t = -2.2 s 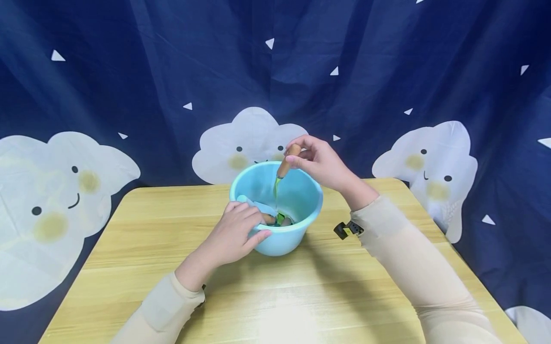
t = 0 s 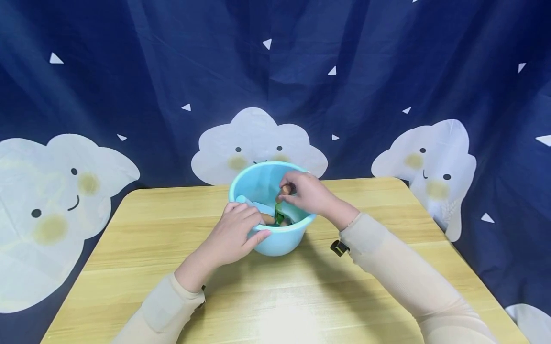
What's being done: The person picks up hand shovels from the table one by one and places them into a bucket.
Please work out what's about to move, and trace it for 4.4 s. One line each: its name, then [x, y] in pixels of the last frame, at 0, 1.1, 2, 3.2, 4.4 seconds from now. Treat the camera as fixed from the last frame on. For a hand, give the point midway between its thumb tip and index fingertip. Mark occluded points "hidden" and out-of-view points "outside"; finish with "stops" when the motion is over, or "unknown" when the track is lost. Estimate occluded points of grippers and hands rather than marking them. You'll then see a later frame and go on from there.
green hand shovel with wooden handle: [281, 200] [284, 210] [283, 215] stops
right hand: [279, 195] [287, 211] [290, 218] [287, 210] [292, 235]

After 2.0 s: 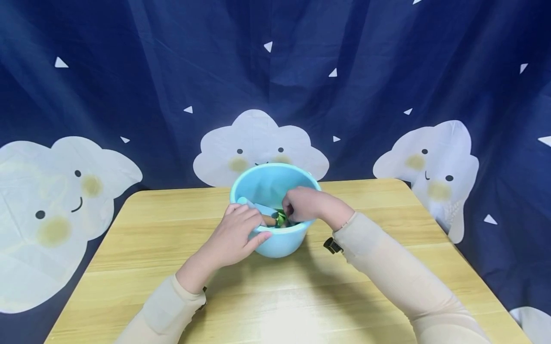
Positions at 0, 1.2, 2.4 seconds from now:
right hand: [292, 219] [288, 212] [293, 236]

